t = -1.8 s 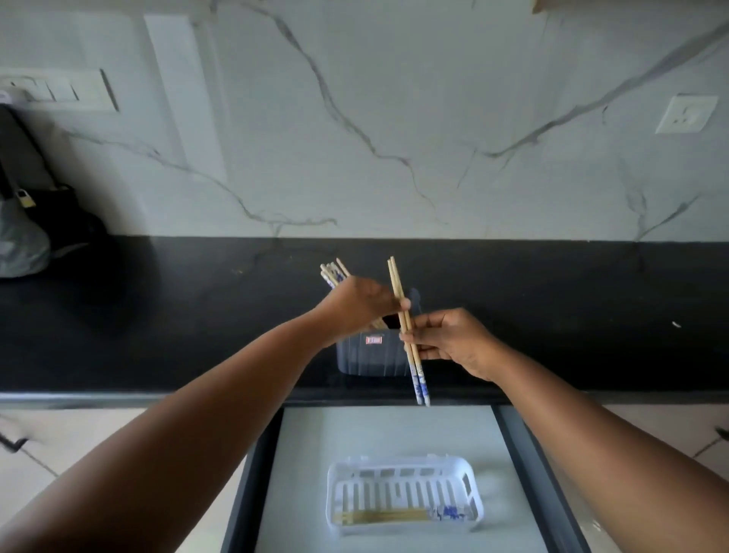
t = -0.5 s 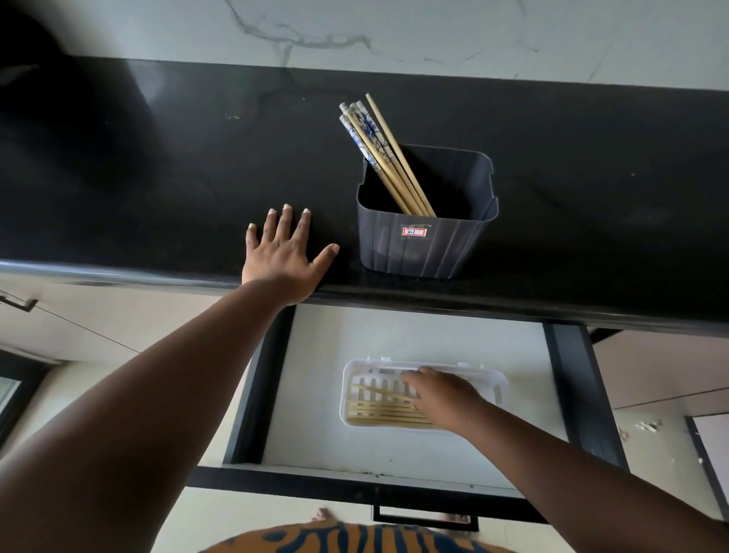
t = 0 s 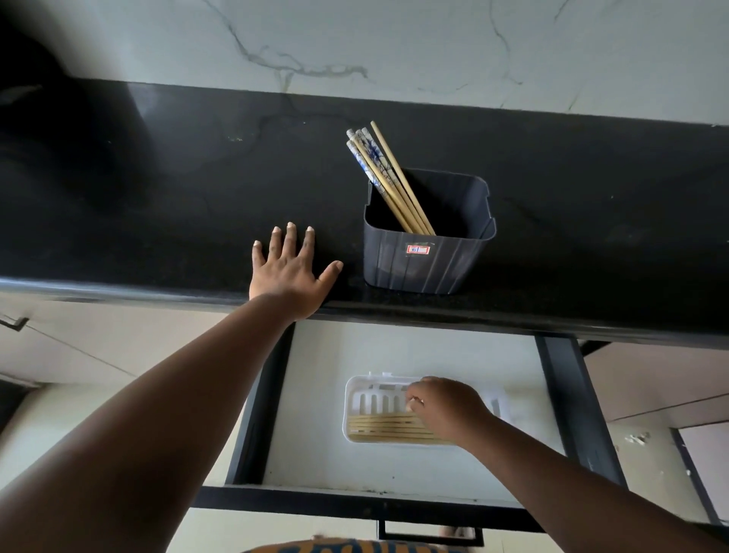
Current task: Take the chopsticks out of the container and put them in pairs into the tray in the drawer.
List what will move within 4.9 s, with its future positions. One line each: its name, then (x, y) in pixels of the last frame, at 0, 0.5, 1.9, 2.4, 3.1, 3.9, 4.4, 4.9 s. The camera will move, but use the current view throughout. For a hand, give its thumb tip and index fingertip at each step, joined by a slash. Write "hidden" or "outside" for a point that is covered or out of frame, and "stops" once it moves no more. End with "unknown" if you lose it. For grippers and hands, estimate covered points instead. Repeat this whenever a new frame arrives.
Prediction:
pair of wooden chopsticks with blue-white ends: hidden hidden (446, 7) (385, 5) hidden outside (541, 96) (437, 368)
left hand: (337, 260)/(308, 225) (338, 260)/(307, 223) (356, 148)/(388, 76) (380, 47)/outside outside (708, 37)/(676, 48) (520, 97)/(511, 111) (311, 219)/(325, 236)
right hand: (418, 398)/(411, 405) (391, 208)/(385, 210) outside outside outside (659, 123)/(614, 102) (479, 177)/(485, 150) (459, 393)/(456, 387)

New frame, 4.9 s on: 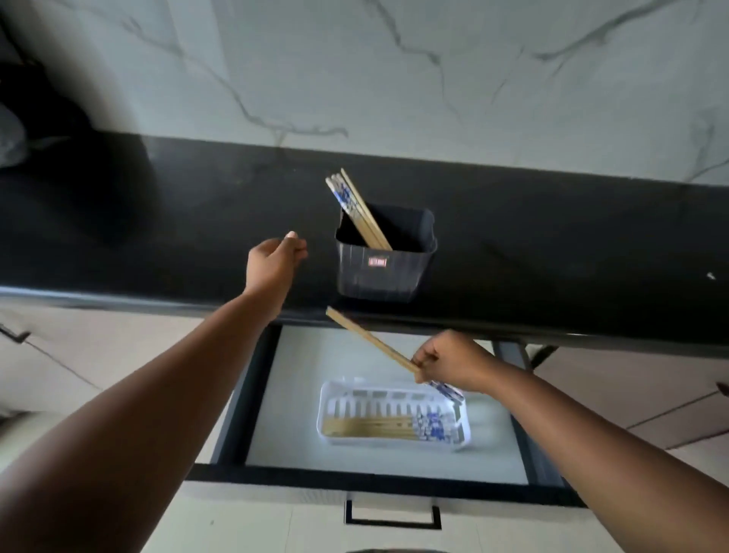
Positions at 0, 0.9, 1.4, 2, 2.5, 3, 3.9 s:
pair of wooden chopsticks with blue-white ends: (395, 356) (387, 409) (386, 405) (382, 361) hidden hidden hidden
pair of wooden chopsticks with blue-white ends: hidden hidden hidden hidden (359, 216) (363, 204) (452, 112)
left hand: (294, 233)/(304, 246) (325, 277)/(304, 248) (324, 276)/(303, 247) (323, 274)/(302, 245) (323, 275)/(302, 243) (323, 275)/(303, 243) (413, 174)/(459, 154)
right hand: (416, 380)/(413, 374) (421, 411)/(405, 406) (453, 437)/(433, 423) (377, 182)/(373, 189) (365, 217)/(368, 212) (373, 210)/(370, 209) (441, 70)/(441, 95)

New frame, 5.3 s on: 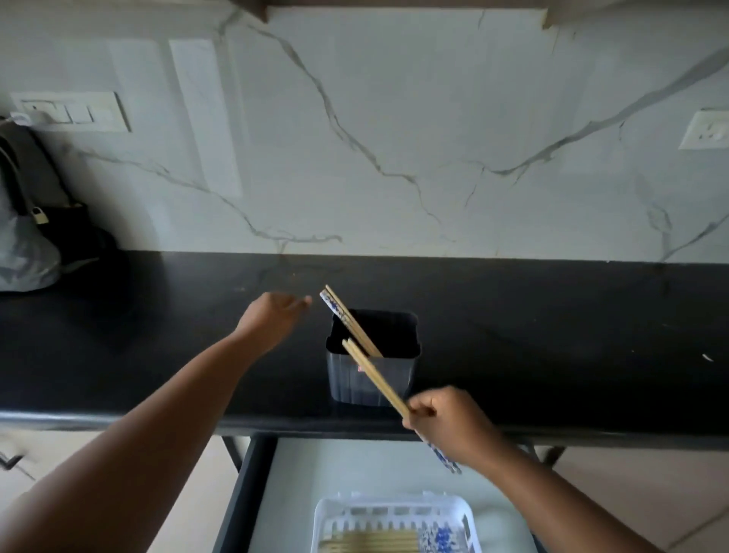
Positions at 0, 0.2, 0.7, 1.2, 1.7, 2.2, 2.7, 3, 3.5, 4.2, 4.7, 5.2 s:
pair of wooden chopsticks with blue-white ends: (401, 406) (396, 474) (392, 517) (383, 518) (384, 516) (366, 464) hidden hidden hidden hidden hidden hidden
pair of wooden chopsticks with blue-white ends: (355, 333) (355, 333) (355, 333) (355, 333) (355, 333) (355, 333) (354, 331) (355, 325) (377, 311) (393, 263) (387, 207) (392, 298)
left hand: (309, 298)/(294, 323) (315, 366)/(301, 351) (319, 379)/(306, 352) (320, 379)/(307, 351) (320, 377)/(307, 350) (319, 377)/(307, 348) (319, 376)/(305, 347) (319, 378)/(306, 347) (320, 378)/(306, 348) (379, 284)/(403, 278) (390, 174)/(399, 164) (402, 246)/(396, 249)
right hand: (403, 421)/(407, 430) (408, 476)/(412, 491) (426, 518)/(407, 517) (406, 516)/(393, 504) (418, 525)/(401, 521) (331, 346)/(328, 346) (347, 319)/(352, 314) (353, 314)/(355, 318) (357, 294)/(381, 306) (386, 205)/(394, 218) (414, 208)/(426, 233) (379, 289)/(381, 291)

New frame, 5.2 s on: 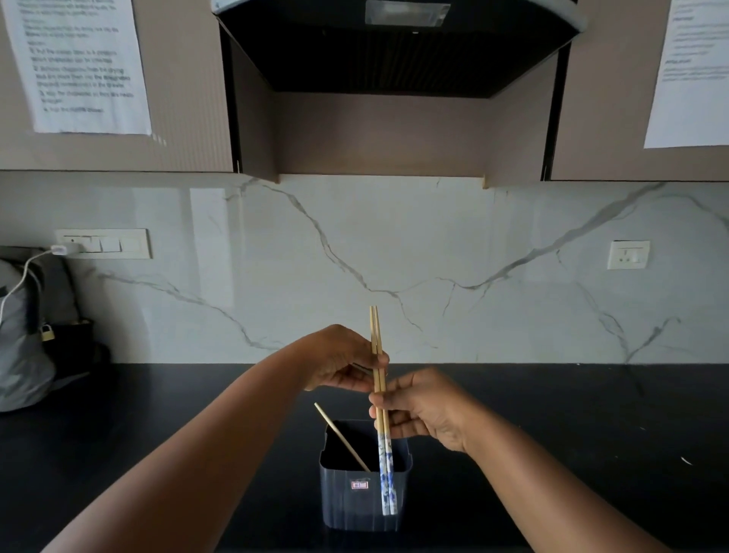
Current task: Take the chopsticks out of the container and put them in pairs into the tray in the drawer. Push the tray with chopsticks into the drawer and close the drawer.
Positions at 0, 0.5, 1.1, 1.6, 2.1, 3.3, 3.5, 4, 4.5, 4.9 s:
pair of wooden chopsticks with blue-white ends: (382, 410) outside outside outside outside hidden hidden hidden hidden hidden
single wooden chopstick: (349, 446) (349, 446) (349, 446) (349, 446) (349, 446) (336, 377) (325, 406) outside outside outside
left hand: (388, 364)/(383, 366) (306, 446)/(290, 477) (311, 504)/(290, 473) stops
right hand: (371, 403)/(372, 404) outside outside outside outside (336, 378)/(331, 377) (333, 412)/(325, 400) outside outside outside

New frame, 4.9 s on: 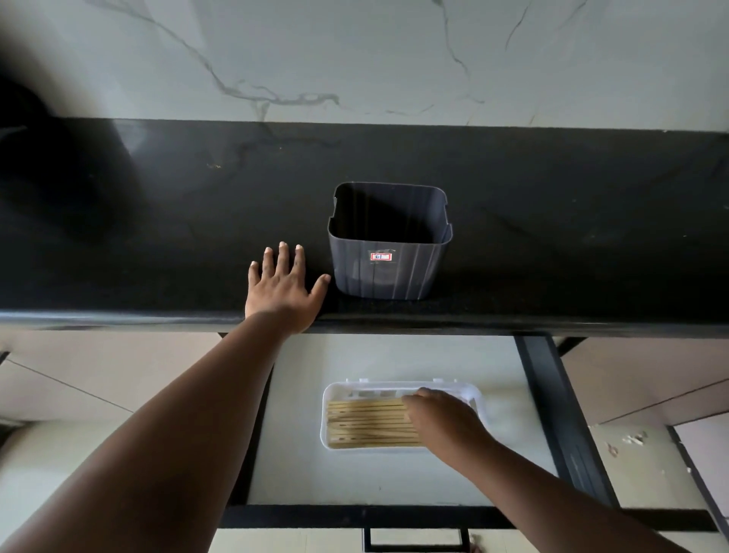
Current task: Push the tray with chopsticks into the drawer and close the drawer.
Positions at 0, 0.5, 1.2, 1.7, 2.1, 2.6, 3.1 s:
kitchen drawer with black handle: (399, 424) (399, 424) (406, 472) (401, 411) (392, 365) (392, 356) hidden
dark gray plastic container: (390, 242) (390, 242) (390, 242) (390, 242) (390, 242) (390, 242) (402, 182)
left hand: (323, 274)/(296, 244) (326, 370)/(293, 314) outside/(273, 545) (296, 516)/(291, 443) (314, 404)/(310, 346) (356, 278)/(307, 221) (389, 172)/(383, 180)
right hand: (423, 414)/(410, 413) (444, 517)/(442, 481) outside/(499, 542) (476, 523)/(479, 441) (463, 439)/(467, 371) (430, 283)/(470, 232) (430, 192)/(444, 147)

